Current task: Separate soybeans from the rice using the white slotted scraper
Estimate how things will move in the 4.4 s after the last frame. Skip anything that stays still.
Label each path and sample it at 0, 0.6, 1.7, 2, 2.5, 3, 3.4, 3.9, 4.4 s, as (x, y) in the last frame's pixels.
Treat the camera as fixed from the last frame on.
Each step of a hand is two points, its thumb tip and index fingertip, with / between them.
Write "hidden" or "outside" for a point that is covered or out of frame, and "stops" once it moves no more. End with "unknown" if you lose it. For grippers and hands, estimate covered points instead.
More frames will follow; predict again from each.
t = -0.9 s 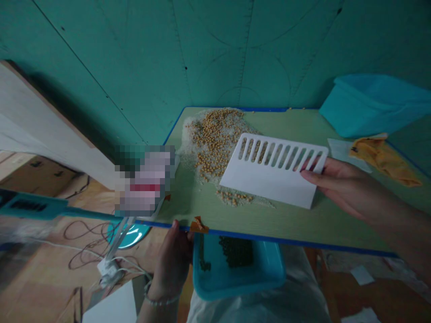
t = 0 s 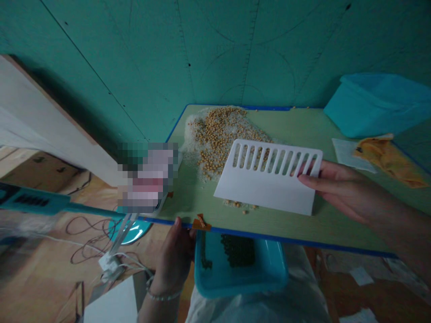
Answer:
white slotted scraper: (269, 176) (263, 172) (261, 183) (260, 189) (259, 193) (257, 192) (258, 189) (257, 194) (256, 196)
right hand: (293, 178)/(288, 168) (284, 175)/(283, 171) (285, 183)/(282, 178) (285, 189)/(280, 184) (285, 192)/(280, 189) (281, 192)/(278, 187) (283, 188)/(281, 185) (281, 193)/(279, 190) (282, 194)/(278, 192)

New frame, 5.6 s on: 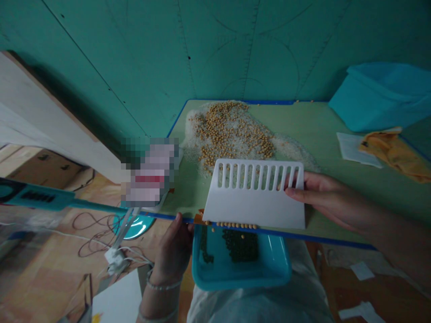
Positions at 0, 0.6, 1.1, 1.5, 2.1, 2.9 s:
white slotted scraper: (256, 193) (257, 197) (284, 174) (313, 171) (267, 198) (260, 142)
shallow teal basin with beans: (241, 257) (242, 258) (250, 267) (257, 262) (251, 267) (253, 264)
pile of soybeans and rice: (227, 135) (227, 135) (227, 135) (227, 135) (232, 138) (211, 129)
left hand: (184, 214)/(193, 215) (184, 215)/(191, 217) (200, 230)/(204, 217) (211, 235)/(211, 220) (215, 243)/(212, 220) (217, 254)/(214, 225)
right hand: (282, 191)/(276, 189) (283, 197)/(274, 193) (315, 179)/(311, 171) (341, 181)/(340, 170) (300, 199)/(291, 197) (278, 145)/(277, 142)

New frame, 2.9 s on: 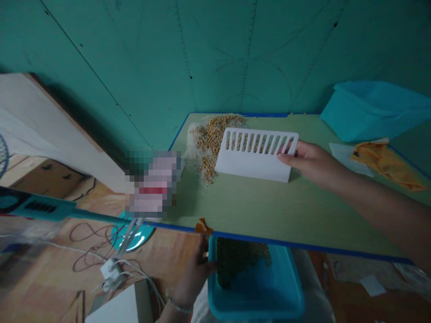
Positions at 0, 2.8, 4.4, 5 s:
white slotted scraper: (257, 153) (279, 132) (288, 157) (306, 152)
shallow teal basin with beans: (255, 275) (256, 266) (250, 267) (260, 267)
pile of soybeans and rice: (211, 141) (227, 145) (224, 154) (228, 154)
left hand: (217, 265)/(215, 234) (220, 267)/(222, 238) (214, 250)/(207, 227) (221, 242)/(217, 224)
right hand: (273, 156)/(272, 153) (291, 136)/(295, 133) (308, 166)/(304, 162) (334, 155)/(332, 149)

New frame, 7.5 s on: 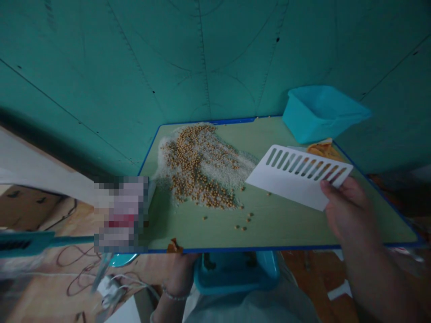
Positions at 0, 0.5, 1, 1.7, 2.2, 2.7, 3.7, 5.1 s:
white slotted scraper: (298, 177) (288, 182) (281, 192) (253, 219) (253, 197) (216, 162) (219, 189) (225, 214)
shallow teal basin with beans: (236, 271) hidden hidden (240, 271) (239, 269) (227, 268) stops
pile of soybeans and rice: (199, 165) (199, 165) (199, 165) (199, 165) (199, 165) (197, 160) (192, 159) (197, 164)
right hand: (316, 178)/(321, 171) (306, 181)/(310, 175) (301, 191)/(303, 182) (279, 216)/(273, 210) (275, 198)/(273, 188) (236, 159)/(238, 157) (238, 183)/(238, 179) (248, 208)/(247, 207)

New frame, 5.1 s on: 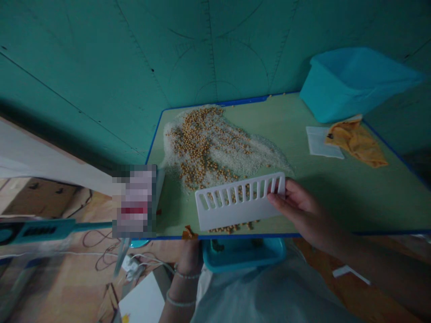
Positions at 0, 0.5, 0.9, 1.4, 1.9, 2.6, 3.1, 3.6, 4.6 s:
white slotted scraper: (240, 201) (243, 195) (242, 196) (241, 205) (246, 213) (269, 165) (252, 167) (252, 180) (245, 198)
left hand: (204, 226)/(202, 221) (203, 230)/(202, 223) (203, 231)/(201, 222) (205, 232)/(200, 223) (206, 232)/(201, 221) (201, 228)/(197, 222) (195, 229)/(195, 224) (203, 227)/(196, 222) (201, 227)/(195, 221)
right hand: (267, 195)/(265, 193) (270, 190)/(268, 187) (267, 191)/(266, 190) (268, 198)/(265, 198) (273, 206)/(269, 205) (293, 167)/(292, 158) (274, 163)/(273, 159) (275, 176)/(272, 173) (269, 193)/(268, 192)

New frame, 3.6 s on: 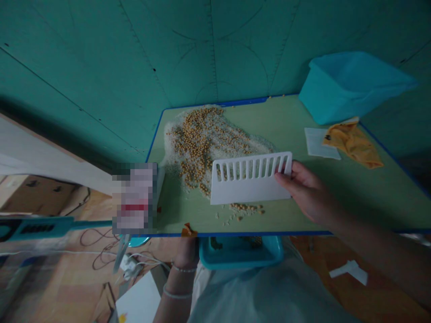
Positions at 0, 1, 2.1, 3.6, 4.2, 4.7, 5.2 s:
white slotted scraper: (251, 179) (244, 196) (243, 176) (245, 205) (244, 213) (246, 219) hidden
right hand: (273, 175)/(271, 172) (268, 192)/(267, 190) (265, 175)/(266, 171) (272, 203)/(271, 203) (273, 212)/(269, 212) (275, 220)/(269, 220) unknown

